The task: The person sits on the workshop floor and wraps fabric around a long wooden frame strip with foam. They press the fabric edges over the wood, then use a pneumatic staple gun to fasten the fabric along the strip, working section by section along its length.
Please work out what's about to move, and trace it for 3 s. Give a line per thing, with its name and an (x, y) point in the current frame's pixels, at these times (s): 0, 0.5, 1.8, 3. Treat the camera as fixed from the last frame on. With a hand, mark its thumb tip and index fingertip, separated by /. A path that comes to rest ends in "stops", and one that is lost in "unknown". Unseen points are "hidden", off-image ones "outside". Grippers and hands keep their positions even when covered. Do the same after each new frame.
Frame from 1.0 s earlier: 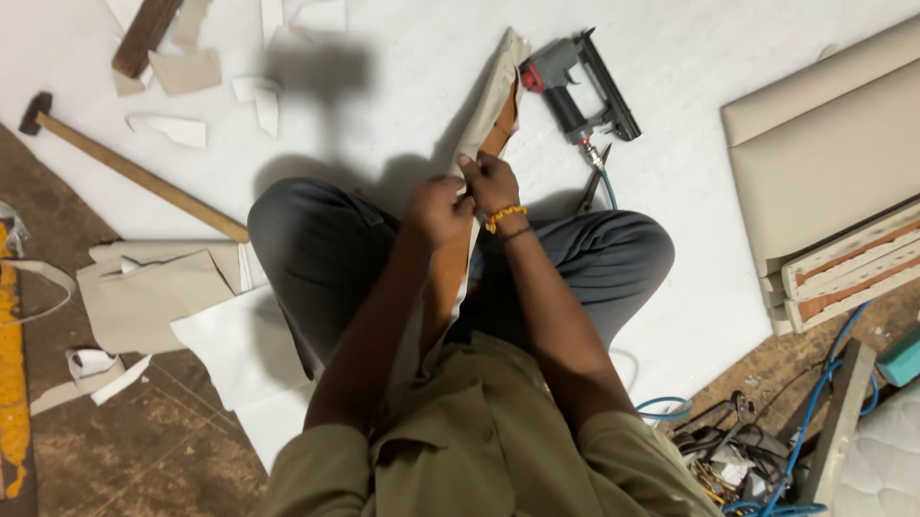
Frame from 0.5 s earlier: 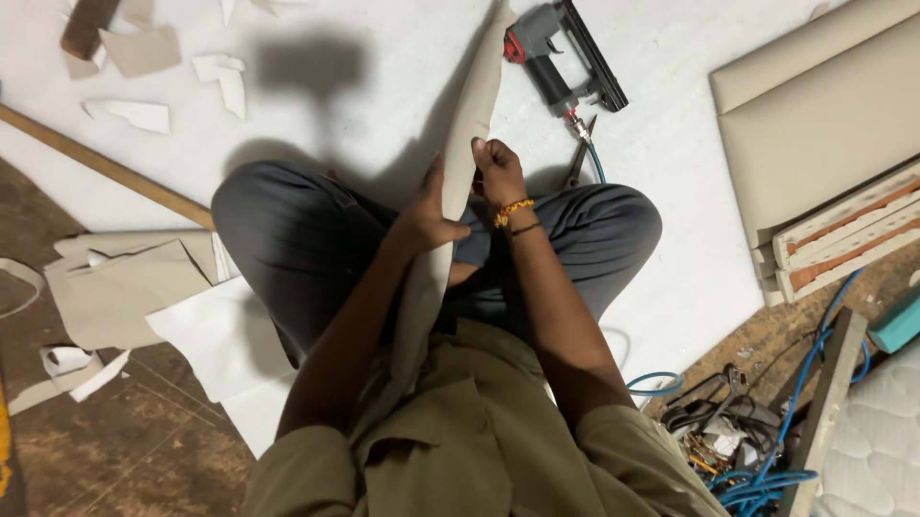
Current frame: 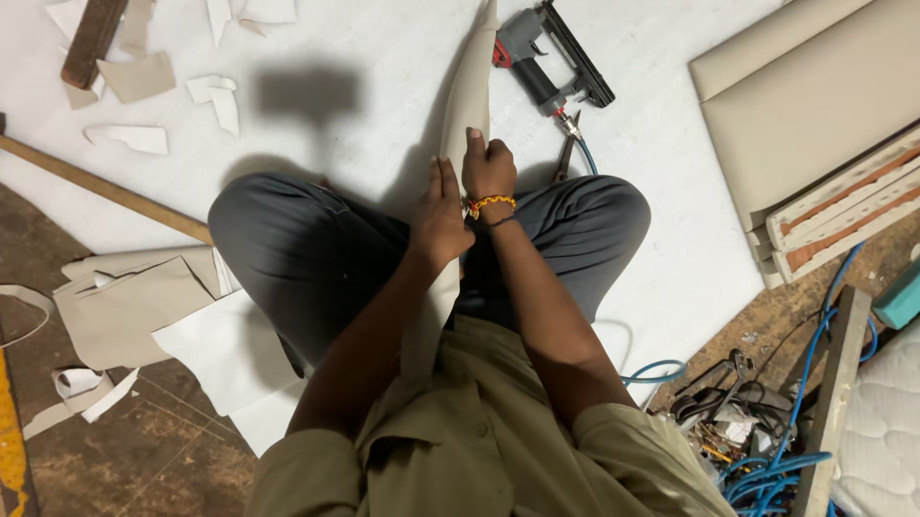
long wooden strip wrapped in beige fabric: (453, 191) (453, 184) (440, 172) (439, 164)
left hand: (464, 229)/(441, 157) (458, 226)/(437, 154) (462, 178)/(438, 92) (490, 136)/(462, 68)
right hand: (470, 121)/(475, 155) (487, 85)/(477, 118) (488, 67)/(478, 97) (479, 79)/(456, 98)

